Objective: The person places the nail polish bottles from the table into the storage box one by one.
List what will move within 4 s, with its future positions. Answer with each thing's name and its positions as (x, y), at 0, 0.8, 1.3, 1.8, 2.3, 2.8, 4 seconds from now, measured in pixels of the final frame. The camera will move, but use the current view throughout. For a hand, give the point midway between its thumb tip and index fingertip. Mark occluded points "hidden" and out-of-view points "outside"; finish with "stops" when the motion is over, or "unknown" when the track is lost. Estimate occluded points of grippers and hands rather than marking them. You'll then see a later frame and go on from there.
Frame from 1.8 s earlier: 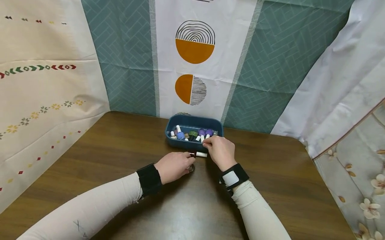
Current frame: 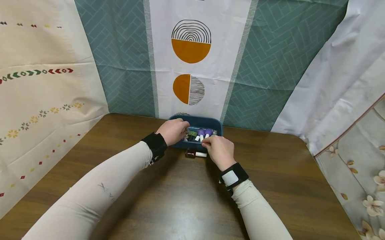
left hand: (185, 132) (184, 130) (184, 130) (185, 129) (186, 133) (186, 141) (189, 158)

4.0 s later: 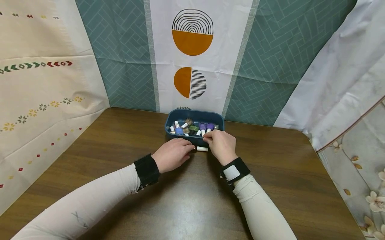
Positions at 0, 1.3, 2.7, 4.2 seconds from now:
dark red nail polish bottle with white cap: (197, 149) (196, 150) (194, 152) (190, 124)
left hand: (190, 153) (192, 154) (189, 155) (186, 128)

